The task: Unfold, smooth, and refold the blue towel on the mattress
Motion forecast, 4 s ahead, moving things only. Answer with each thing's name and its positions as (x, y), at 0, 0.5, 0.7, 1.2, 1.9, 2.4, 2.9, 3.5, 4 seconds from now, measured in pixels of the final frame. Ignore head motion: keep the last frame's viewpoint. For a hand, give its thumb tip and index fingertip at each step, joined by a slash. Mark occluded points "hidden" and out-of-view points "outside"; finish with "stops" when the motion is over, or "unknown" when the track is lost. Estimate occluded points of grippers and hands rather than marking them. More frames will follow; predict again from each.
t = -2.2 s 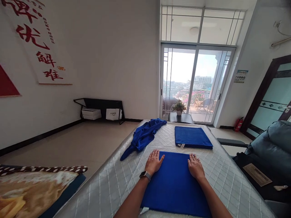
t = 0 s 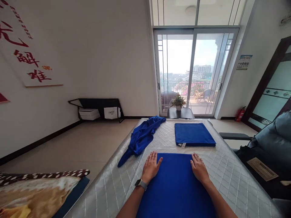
left hand: (161, 160)/(157, 153) (153, 156)/(154, 153) (154, 157)/(154, 154) (154, 157)/(153, 153) (190, 164)/(187, 156) (162, 161)/(157, 154) (179, 166)/(174, 156) (168, 174)/(164, 163) (157, 175)/(153, 163)
right hand: (192, 161)/(193, 154) (197, 154)/(197, 155) (197, 154)/(197, 155) (194, 157)/(193, 152) (192, 163)/(192, 155) (192, 163)/(193, 155) (192, 178)/(194, 167) (193, 178)/(194, 167) (195, 186)/(196, 173)

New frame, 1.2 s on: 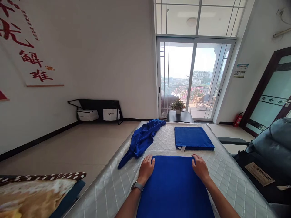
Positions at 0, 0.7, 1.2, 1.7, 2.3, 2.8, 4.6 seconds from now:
left hand: (154, 159)/(153, 156) (189, 166)/(187, 159) (162, 163)/(157, 156) (179, 168)/(173, 158) (168, 176)/(163, 165) (157, 178)/(153, 166) outside/(197, 204)
right hand: (193, 160)/(192, 155) (192, 166)/(192, 158) (191, 166)/(192, 158) (191, 181)/(193, 170) (192, 181)/(194, 170) (194, 189)/(195, 176) (195, 214)/(196, 198)

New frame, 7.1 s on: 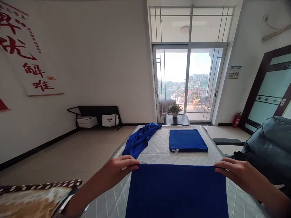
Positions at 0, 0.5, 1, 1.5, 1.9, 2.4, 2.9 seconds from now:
folded blue towel: (177, 189) (188, 119) (187, 137) stops
left hand: (138, 166)/(139, 165) (169, 114)/(170, 114) (173, 147)/(175, 147) (172, 149)/(173, 149) (177, 151)/(180, 145) (165, 151)/(166, 149) (125, 151)/(125, 150)
right hand: (218, 172)/(213, 168) (208, 112)/(208, 111) (205, 146)/(202, 145) (205, 148)/(203, 148) (199, 148)/(198, 144) stops

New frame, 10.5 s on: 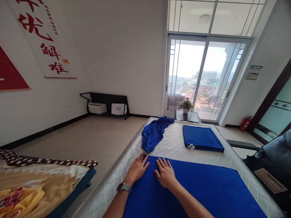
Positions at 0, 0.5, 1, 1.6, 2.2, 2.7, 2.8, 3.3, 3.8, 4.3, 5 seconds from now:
right hand: (155, 171)/(157, 160) (194, 173)/(194, 164) (229, 175)/(230, 171) (172, 172)/(172, 163) (186, 171)/(186, 162) (229, 179)/(224, 173) (228, 179)/(225, 173) (218, 172)/(216, 165) (154, 173)/(156, 162) (158, 170)/(160, 160) (184, 169)/(186, 160)

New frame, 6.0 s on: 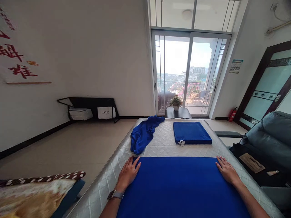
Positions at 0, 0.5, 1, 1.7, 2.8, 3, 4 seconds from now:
left hand: (139, 165)/(138, 157) (138, 163)/(137, 157) (134, 164)/(137, 158) (134, 166)/(137, 159) (132, 163)/(133, 158) (131, 172)/(134, 165) (129, 201)/(131, 185)
right hand: (217, 165)/(217, 158) (194, 161)/(192, 155) (134, 174)/(138, 162) (162, 167)/(165, 157) (187, 166)/(189, 157) (163, 175)/(165, 163) (179, 194)/(182, 177)

